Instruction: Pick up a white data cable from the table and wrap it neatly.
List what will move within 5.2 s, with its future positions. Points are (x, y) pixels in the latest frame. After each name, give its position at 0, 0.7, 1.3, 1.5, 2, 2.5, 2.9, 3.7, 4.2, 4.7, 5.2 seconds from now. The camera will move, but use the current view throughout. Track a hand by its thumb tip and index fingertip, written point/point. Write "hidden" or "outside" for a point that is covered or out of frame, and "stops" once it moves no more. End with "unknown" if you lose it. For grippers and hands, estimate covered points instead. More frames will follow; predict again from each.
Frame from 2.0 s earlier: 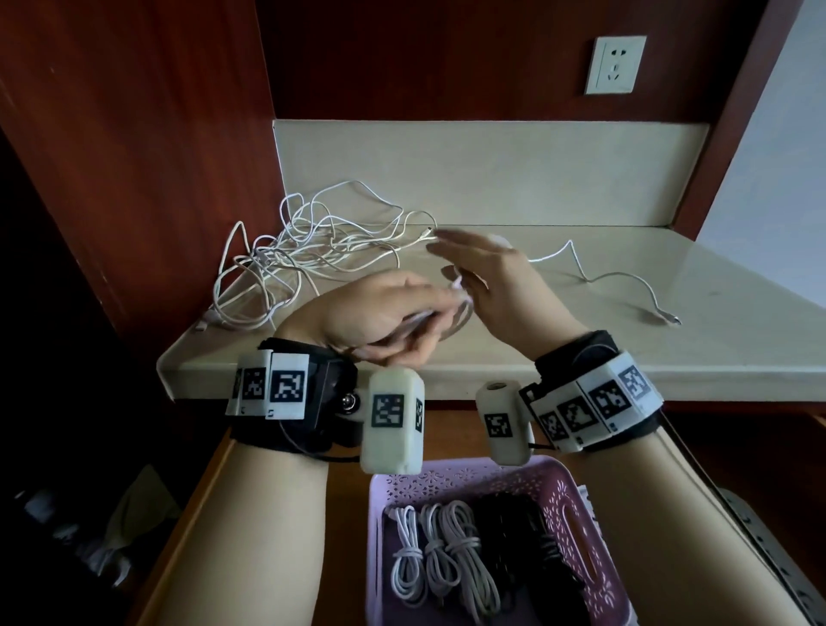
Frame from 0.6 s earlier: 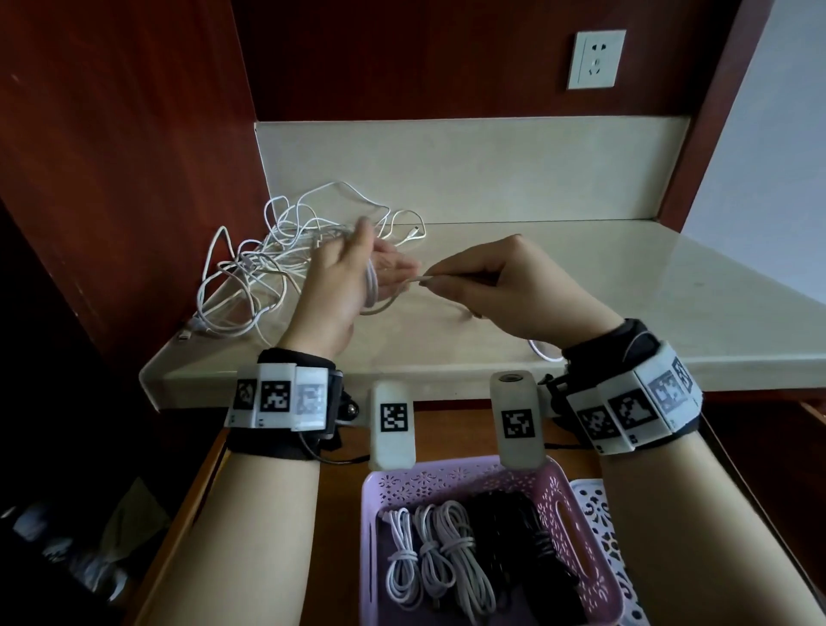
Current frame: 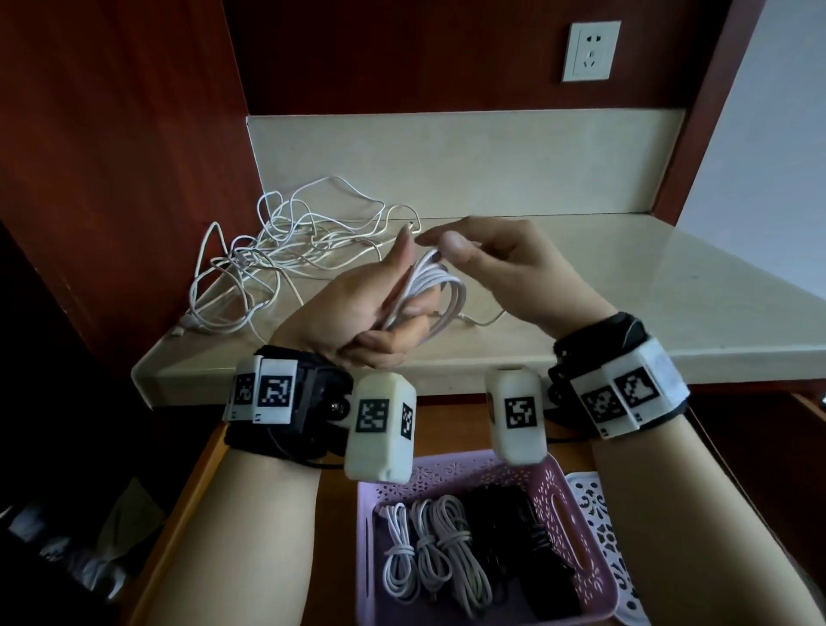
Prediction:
white data cable: (432, 287) (433, 281) (383, 239) (343, 241) (335, 254) (422, 285) (423, 259) (423, 265) (424, 341) (427, 314) (429, 292)
left hand: (406, 230)/(418, 314) (424, 229)/(417, 292) (346, 199)/(352, 221) (284, 195)/(304, 217) (311, 190)/(325, 182) (424, 239)/(458, 306) (397, 220)/(411, 243) (406, 261)/(409, 288) (443, 316)/(399, 348) (454, 322)/(439, 294) (438, 340)/(423, 327)
right hand: (441, 240)/(423, 241) (466, 220)/(467, 236) (438, 266)/(413, 251) (432, 292)/(406, 285) (461, 271)/(434, 265) (449, 240)/(488, 254) (444, 246)/(425, 252) (438, 286)/(432, 243) (432, 353)/(408, 311) (439, 313)/(429, 300) (437, 301)/(427, 287)

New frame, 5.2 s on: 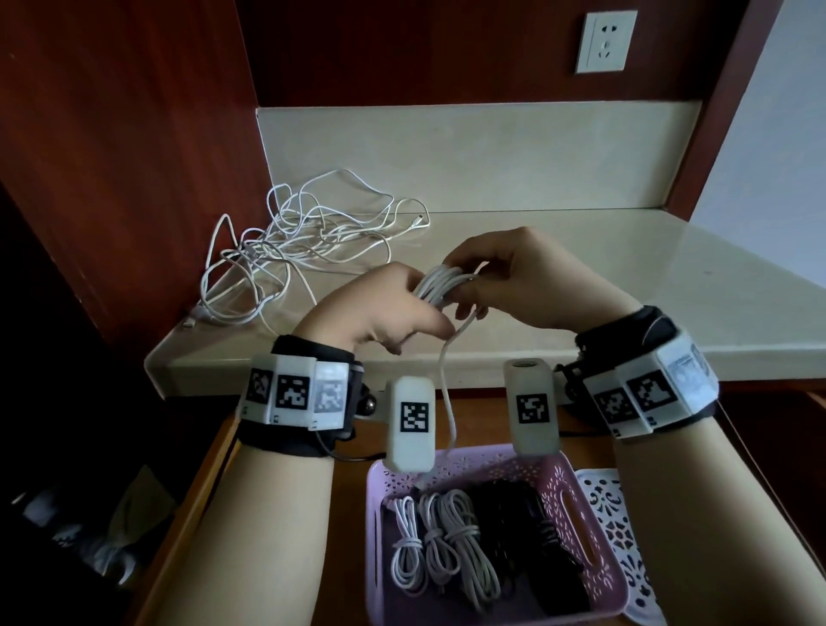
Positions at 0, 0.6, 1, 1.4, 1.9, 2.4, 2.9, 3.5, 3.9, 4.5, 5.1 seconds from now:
white data cable: (441, 285) (446, 282) (448, 283) (458, 300) (453, 297) (445, 295) (455, 294) (450, 289) (472, 337) (438, 259) (416, 258)
left hand: (449, 333)/(435, 321) (454, 306)/(441, 254) (456, 302)/(451, 250) (458, 330)/(441, 309) (468, 335)/(449, 331) (481, 332)/(431, 335) (474, 309)/(440, 331) (442, 318)/(421, 336) (451, 365)/(425, 365) (444, 309)/(410, 317) (409, 290)/(408, 284)
right hand: (449, 294)/(440, 280) (436, 251)/(469, 282) (433, 224)/(465, 282) (460, 232)/(494, 269) (452, 239)/(489, 274) (441, 233)/(487, 266) (440, 228)/(485, 270) (475, 263)/(468, 265) (425, 296)/(420, 300) (423, 290)/(421, 307) (444, 288)/(447, 308)

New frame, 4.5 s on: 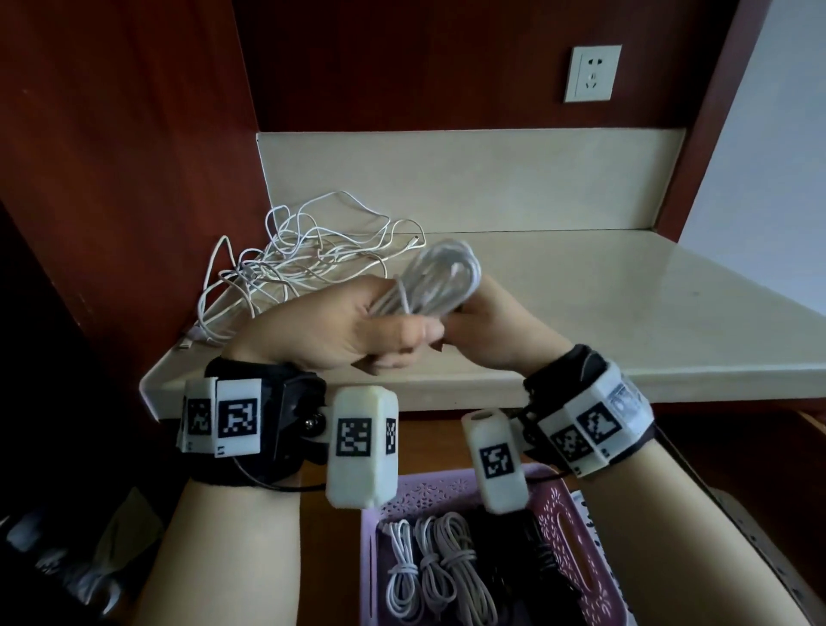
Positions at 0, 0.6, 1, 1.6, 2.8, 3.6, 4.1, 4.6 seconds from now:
white data cable: (432, 284) (411, 281) (417, 284) (424, 304) (396, 270) (434, 322) (429, 298) (425, 291)
left hand: (439, 333)/(405, 341) (404, 312)/(404, 306) (398, 307)/(386, 320) (389, 312)/(395, 310) (390, 296)/(379, 269) (393, 318)/(410, 317) (421, 349)/(434, 342) (398, 304)/(395, 297)
right hand: (418, 314)/(416, 330) (439, 310)/(442, 330) (415, 312)/(443, 326) (440, 335)/(453, 340) (415, 313)/(411, 331) (436, 302)/(437, 305) (439, 310)/(442, 329) (432, 306)/(459, 331)

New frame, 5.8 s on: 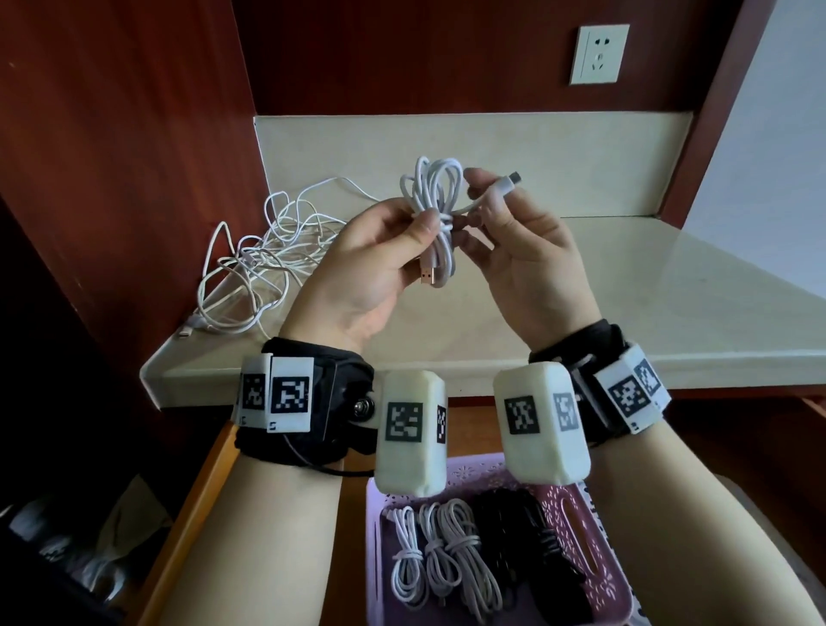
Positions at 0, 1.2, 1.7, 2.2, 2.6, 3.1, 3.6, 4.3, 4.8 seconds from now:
white data cable: (436, 219) (444, 231) (443, 222) (446, 233) (449, 239) (460, 265) (452, 273) (453, 287) (474, 300)
left hand: (430, 220)/(443, 218) (440, 230)/(441, 205) (434, 219)/(441, 198) (435, 226)/(447, 208) (449, 233)/(452, 212) (457, 251)/(459, 237) (448, 259)/(451, 228) (462, 283)/(451, 252) (437, 270)/(449, 279)
right hand: (487, 195)/(465, 182) (461, 220)/(468, 236) (462, 196)/(482, 227) (460, 217)/(475, 235) (459, 223)/(480, 238) (463, 231)/(498, 244) (454, 241)/(460, 249) (444, 248)/(433, 277) (460, 257)/(444, 292)

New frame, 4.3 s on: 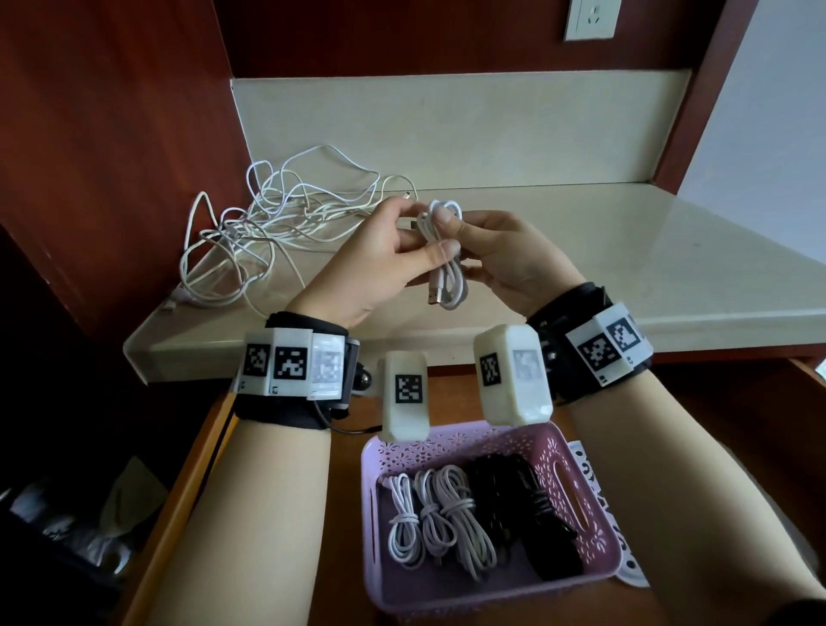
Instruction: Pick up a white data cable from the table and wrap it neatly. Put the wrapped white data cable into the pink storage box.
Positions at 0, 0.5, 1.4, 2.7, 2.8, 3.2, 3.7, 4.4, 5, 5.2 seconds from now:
white data cable: (444, 253) (463, 270) (485, 429) (417, 507) (416, 508) (411, 475) stops
white data cable: hidden hidden hidden hidden hidden hidden hidden (273, 243) (330, 109) (353, 145)
tangle of white cables: (274, 219) (274, 219) (274, 219) (274, 219) (274, 219) (274, 219) (274, 219) (274, 219) (260, 156) (286, 170)
left hand: (453, 247)/(441, 213) (426, 234)/(440, 244) (439, 406)/(424, 418) (403, 463)/(395, 478) (408, 458)/(403, 473) (408, 413)/(405, 421) (321, 255)/(322, 264) (248, 275)/(251, 273) (243, 120)/(264, 118) (289, 135)/(286, 137)
right hand: (433, 210)/(422, 242) (450, 220)/(434, 257) (452, 424)/(452, 432) (431, 489)/(441, 498) (431, 487)/(441, 496) (412, 419)/(421, 428) (361, 259)/(371, 273) (274, 280)/(276, 269) (359, 84)/(358, 102) (376, 120)/(379, 132)

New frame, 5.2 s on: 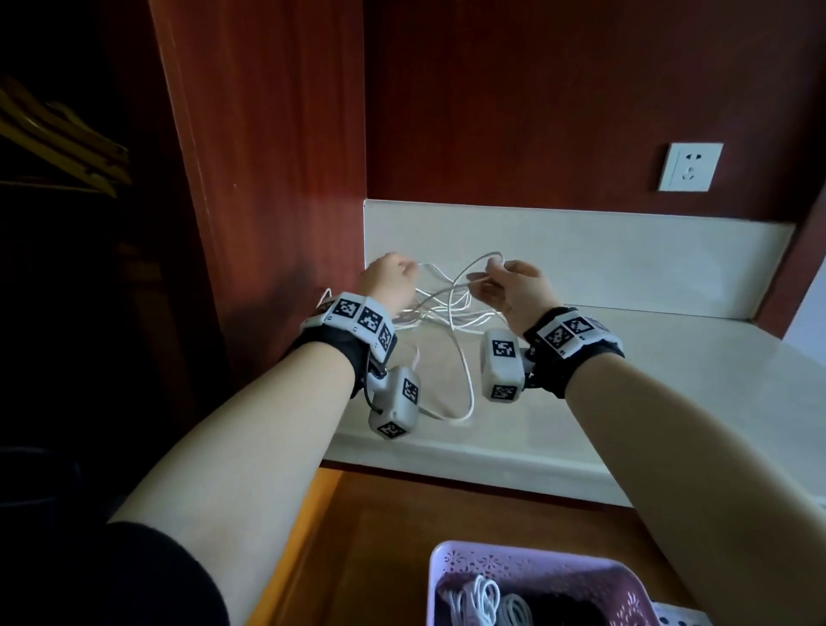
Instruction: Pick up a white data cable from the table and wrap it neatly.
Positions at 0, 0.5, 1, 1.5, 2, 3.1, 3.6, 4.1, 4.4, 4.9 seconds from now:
white data cable: (465, 275) (505, 277) (505, 273) (505, 285) (531, 280) (528, 218) (548, 254) (513, 374) (575, 336) (565, 375)
tangle of white cables: (423, 307) (434, 315) (469, 329) (469, 329) (469, 329) (469, 329) (469, 329) (469, 329) (453, 295) (478, 299)
left hand: (415, 263)/(411, 261) (439, 322)/(433, 323) (447, 198)/(460, 191) (468, 252)/(481, 226) (409, 283)/(413, 288) (473, 231)/(472, 249) (367, 234)/(373, 240) (407, 283)/(408, 286) (512, 321)/(538, 309) (510, 347)/(497, 341)
right hand: (487, 259)/(489, 269) (543, 256)/(548, 261) (564, 288)/(561, 316) (500, 250)/(492, 263) (545, 282)/(539, 295) (537, 226)/(532, 256) (613, 271)/(601, 286) (546, 379)/(556, 378) (537, 392)/(539, 399) (544, 373)/(546, 377)

